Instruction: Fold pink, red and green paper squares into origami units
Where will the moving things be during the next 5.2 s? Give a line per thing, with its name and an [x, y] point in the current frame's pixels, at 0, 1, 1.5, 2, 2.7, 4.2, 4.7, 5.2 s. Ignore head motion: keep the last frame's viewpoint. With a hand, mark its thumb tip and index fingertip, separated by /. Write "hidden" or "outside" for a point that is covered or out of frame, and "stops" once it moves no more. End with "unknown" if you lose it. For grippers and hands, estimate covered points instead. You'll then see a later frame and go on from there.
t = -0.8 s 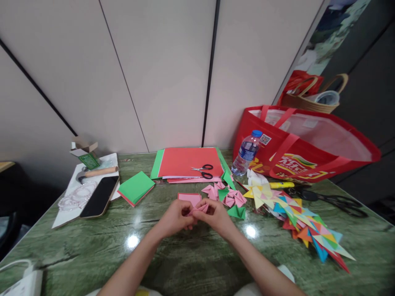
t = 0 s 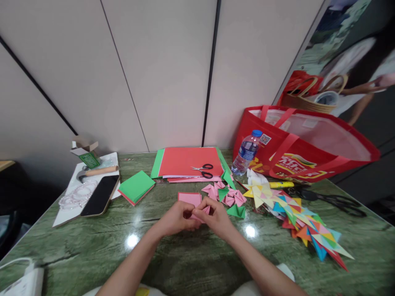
folded pink origami unit: [201, 213] [194, 202] [220, 187] hidden hidden hidden hidden hidden
pink paper square: [190, 200] [190, 200] [190, 200] [191, 202] [201, 195] [199, 200] stops
left hand: [200, 224]/[198, 226] [198, 210]/[194, 212] [185, 219]/[189, 212] [185, 211]/[188, 217] [190, 203]/[194, 189] [194, 204]/[199, 191] [196, 203]/[199, 194] [195, 201]/[198, 195]
right hand: [194, 211]/[199, 215] [197, 204]/[199, 207] [223, 185]/[223, 181] [205, 198]/[203, 196] [203, 204]/[201, 196] [202, 202]/[200, 194] [202, 201]/[199, 196] [200, 205]/[198, 197]

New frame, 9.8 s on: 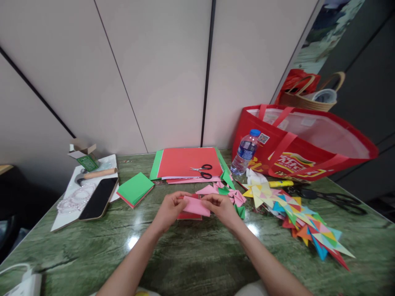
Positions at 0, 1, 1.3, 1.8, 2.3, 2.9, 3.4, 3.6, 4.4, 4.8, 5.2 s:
left hand: [192, 200]/[194, 197] [189, 202]/[195, 201] [187, 201]/[195, 199] [189, 201]/[198, 199] [188, 199]/[195, 197] [186, 196]/[192, 193] [189, 201]/[197, 200] [188, 201]/[197, 200] [199, 213]/[196, 201] [198, 212]/[195, 201] [195, 210]/[197, 203]
right hand: [201, 202]/[201, 202] [202, 202]/[202, 202] [204, 200]/[202, 193] [198, 209]/[199, 195] [199, 209]/[202, 198] [200, 205]/[204, 198] [200, 207]/[198, 203] [200, 208]/[197, 201] [200, 213]/[198, 200] stops

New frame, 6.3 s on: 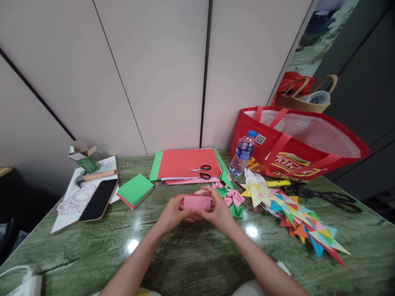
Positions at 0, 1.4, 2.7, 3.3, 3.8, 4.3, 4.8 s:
pink paper square: [197, 203] [192, 198] [195, 199] [195, 204] [197, 202] [189, 206] [194, 202]
left hand: [199, 211]/[197, 200] [190, 207]/[189, 191] [191, 204]/[192, 192] [191, 206]/[197, 198] [193, 205]/[194, 194] [188, 193]/[190, 192] [189, 195]/[193, 194]
right hand: [200, 212]/[201, 190] [203, 206]/[203, 192] [202, 200]/[199, 198] [203, 209]/[194, 199] [202, 206]/[196, 197] [205, 207]/[197, 207] [195, 214]/[196, 212]

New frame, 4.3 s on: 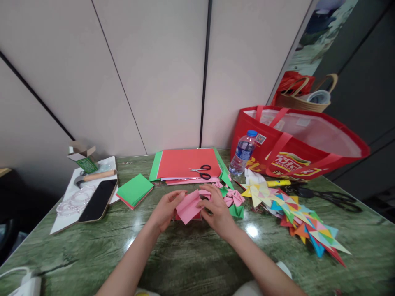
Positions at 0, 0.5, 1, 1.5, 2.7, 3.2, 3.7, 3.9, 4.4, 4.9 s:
pink paper square: [189, 206] [194, 202] [196, 204] [198, 199] [199, 200] stops
left hand: [188, 194]/[190, 192] [189, 195]/[193, 194] [193, 201]/[196, 196] [194, 199]/[198, 197] [195, 207]/[195, 202] [195, 207]/[193, 204] [194, 207]/[192, 207] [195, 207]/[193, 207] stops
right hand: [205, 207]/[197, 208] [195, 214]/[196, 212] [192, 217]/[196, 208] [194, 211]/[197, 211] [197, 207]/[198, 202] stops

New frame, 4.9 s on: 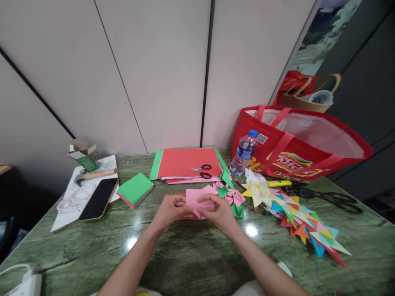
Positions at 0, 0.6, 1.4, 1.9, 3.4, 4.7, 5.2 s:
pink paper square: [199, 202] [197, 202] [197, 200] [197, 197] [196, 222] [189, 215] [189, 216]
left hand: [196, 210]/[195, 207] [198, 216]/[202, 214] [200, 210]/[202, 210] [201, 204]/[199, 210] [195, 225]/[194, 225] [191, 204]/[192, 210] [192, 205]/[191, 213]
right hand: [200, 209]/[198, 203] [199, 212]/[197, 207] [199, 207]/[199, 206] [199, 206]/[208, 185] [205, 198]/[204, 189] [195, 213]/[196, 207] [195, 210]/[197, 205]

